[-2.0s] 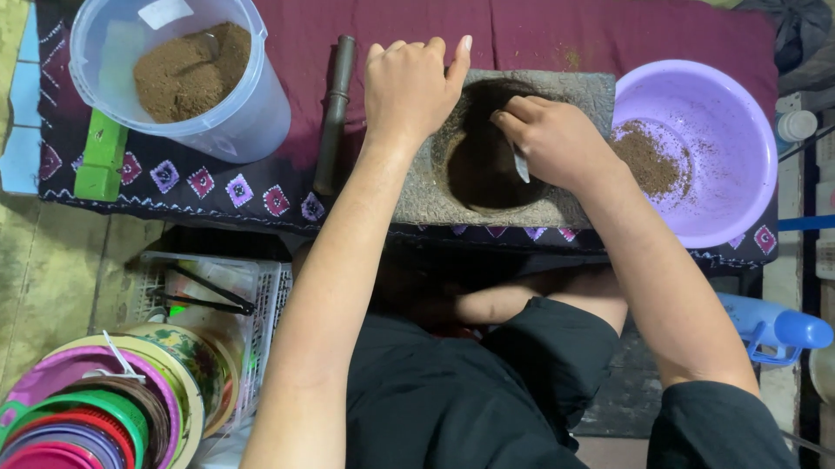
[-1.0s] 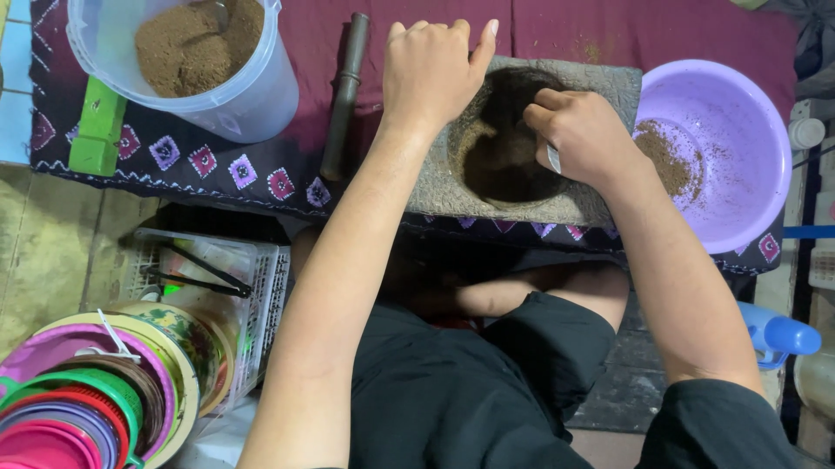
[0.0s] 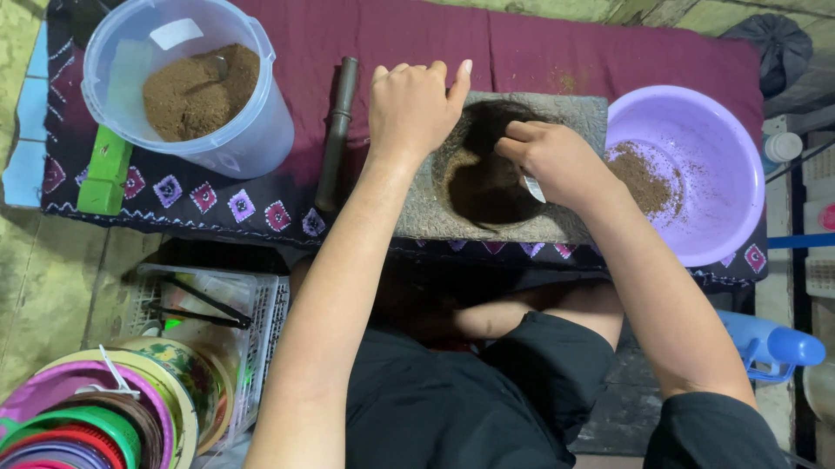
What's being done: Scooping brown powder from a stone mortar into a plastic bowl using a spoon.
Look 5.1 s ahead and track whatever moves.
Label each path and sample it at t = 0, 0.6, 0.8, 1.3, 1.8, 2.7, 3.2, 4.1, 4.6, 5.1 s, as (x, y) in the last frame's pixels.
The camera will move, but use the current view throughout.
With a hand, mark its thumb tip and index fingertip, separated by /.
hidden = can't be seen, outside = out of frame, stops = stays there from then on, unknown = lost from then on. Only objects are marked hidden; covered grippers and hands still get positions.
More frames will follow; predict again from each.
metal spoon: (526, 177) (542, 182) (530, 189) (529, 186) (540, 191) (522, 210) (531, 211) (507, 212) (513, 183) (533, 192)
left hand: (468, 64)/(436, 100) (469, 66)/(438, 100) (468, 66)/(436, 102) (469, 69)/(437, 101) (469, 70)/(437, 102) (470, 74)/(439, 103) (469, 76)/(440, 104) stops
right hand: (534, 161)/(518, 162) (537, 168)/(525, 181) (528, 177)/(530, 178) (525, 171)/(523, 175) (535, 177)/(526, 184) (512, 199)/(506, 200) (520, 202)/(501, 197) (480, 204)/(468, 201) (494, 171)/(485, 165) (522, 184)/(506, 181)

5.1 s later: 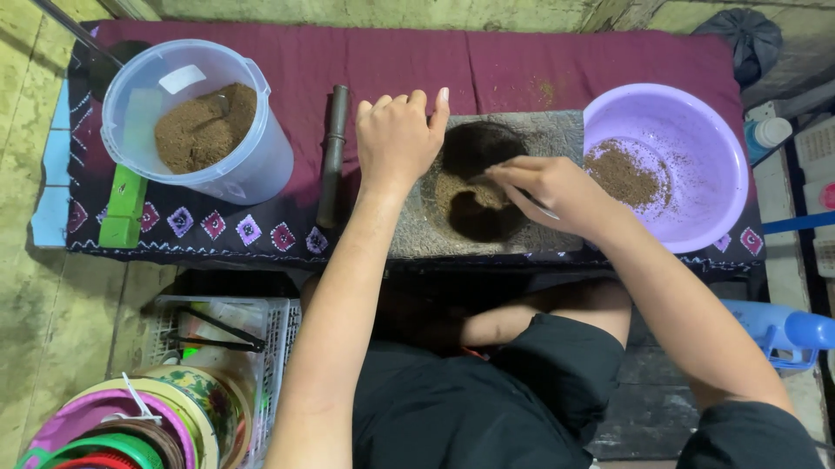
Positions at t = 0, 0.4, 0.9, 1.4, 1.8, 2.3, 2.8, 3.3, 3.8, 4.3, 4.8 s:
metal spoon: (514, 191) (516, 215) (528, 183) (525, 180) (522, 195) (525, 208) (499, 222) (498, 215) (653, 175) (676, 202) (651, 152)
right hand: (503, 184)/(488, 184) (502, 210)/(491, 213) (529, 179)/(521, 177) (547, 185)/(541, 182) (544, 194)/(538, 196) (534, 202)/(533, 204) (505, 217)/(504, 231) (514, 210)/(506, 223) (677, 175)/(659, 176) (681, 221)/(680, 213) (682, 213)/(672, 189)

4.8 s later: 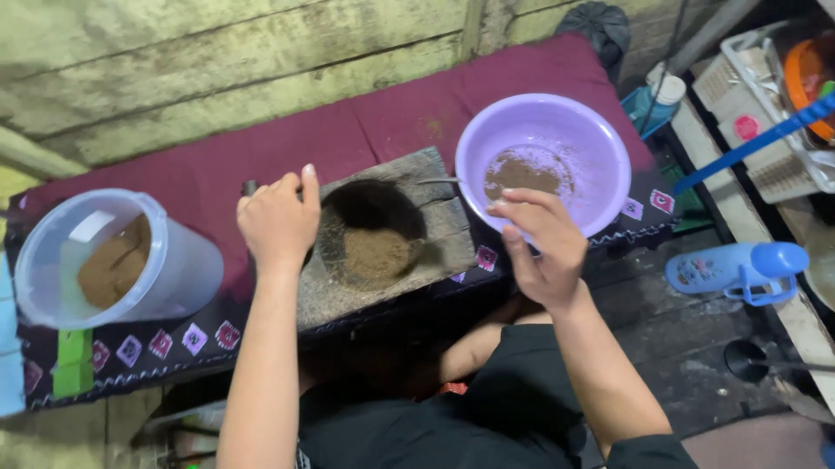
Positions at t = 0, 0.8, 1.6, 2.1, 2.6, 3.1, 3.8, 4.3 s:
metal spoon: (459, 182) (368, 205) (370, 211) (366, 217) (368, 240) (341, 266) (342, 249) (377, 222)
right hand: (504, 227)/(492, 207) (361, 199)/(358, 203) (381, 203)/(379, 214) (372, 207)/(374, 218) (359, 235)/(377, 248) (333, 268)/(323, 267) (336, 259)/(322, 253) (376, 241)/(368, 225)

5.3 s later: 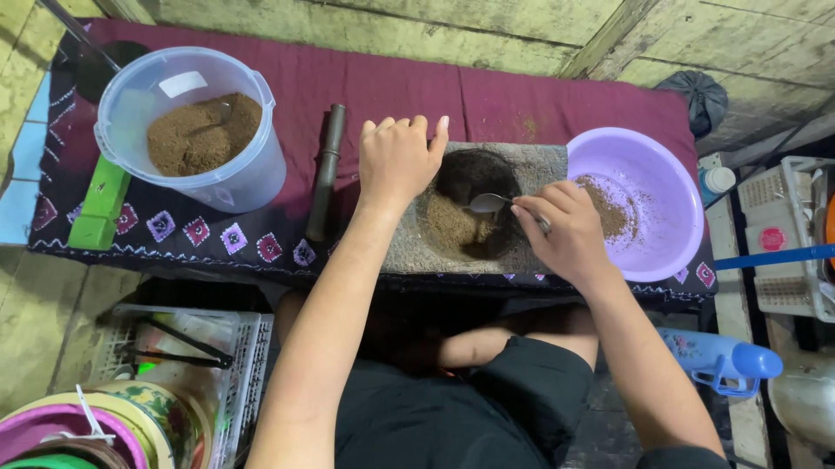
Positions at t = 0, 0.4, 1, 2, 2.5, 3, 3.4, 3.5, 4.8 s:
metal spoon: (514, 205) (513, 227) (507, 225) (511, 195) (518, 200) (516, 215) (514, 212) (514, 212) (493, 236)
right hand: (515, 206)/(517, 205) (513, 233)/(514, 235) (515, 238)/(509, 231) (526, 203)/(517, 200) (550, 219)/(531, 208) (540, 217)/(530, 218) (534, 209)/(527, 215) (534, 209)/(527, 215) (509, 224)/(503, 234)

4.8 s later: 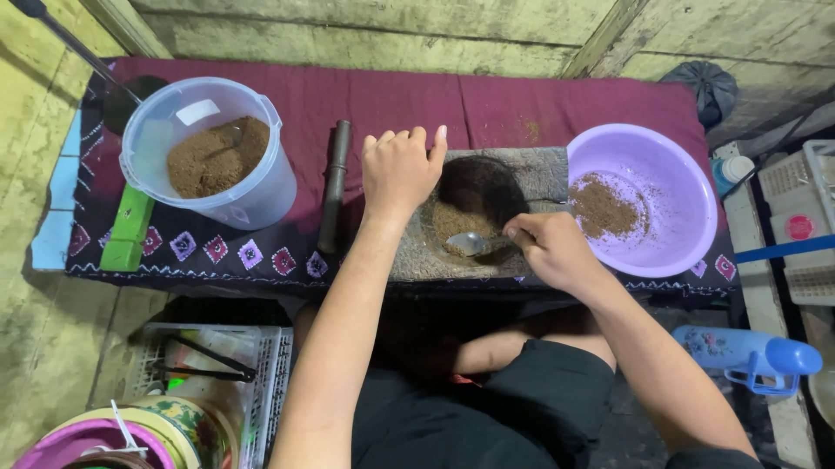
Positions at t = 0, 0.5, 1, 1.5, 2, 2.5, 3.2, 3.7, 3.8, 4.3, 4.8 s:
metal spoon: (496, 240) (497, 236) (659, 189) (694, 194) (529, 184) (503, 199) (460, 211) (482, 198) (474, 193) (485, 202) (484, 215)
right hand: (511, 226)/(506, 237) (524, 220)/(512, 228) (700, 197)/(688, 192) (725, 221)/(729, 205) (545, 194)/(552, 194) (503, 192)/(515, 201) (459, 219)/(465, 227) (476, 201)/(490, 212) (475, 197)/(484, 199) (476, 199)/(472, 198) (467, 200)/(464, 199)

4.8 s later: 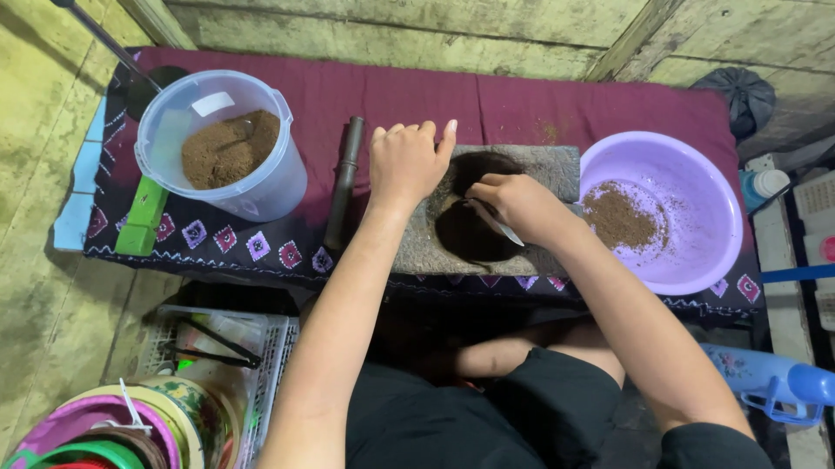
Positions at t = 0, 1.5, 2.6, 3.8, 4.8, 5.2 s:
metal spoon: (493, 219) (492, 231) (500, 229) (505, 229) (504, 233) (511, 234)
right hand: (477, 203)/(474, 201) (475, 202)/(488, 205) (490, 215)/(477, 210) (482, 215)/(468, 212) (488, 216)/(473, 209) (493, 219)/(478, 212)

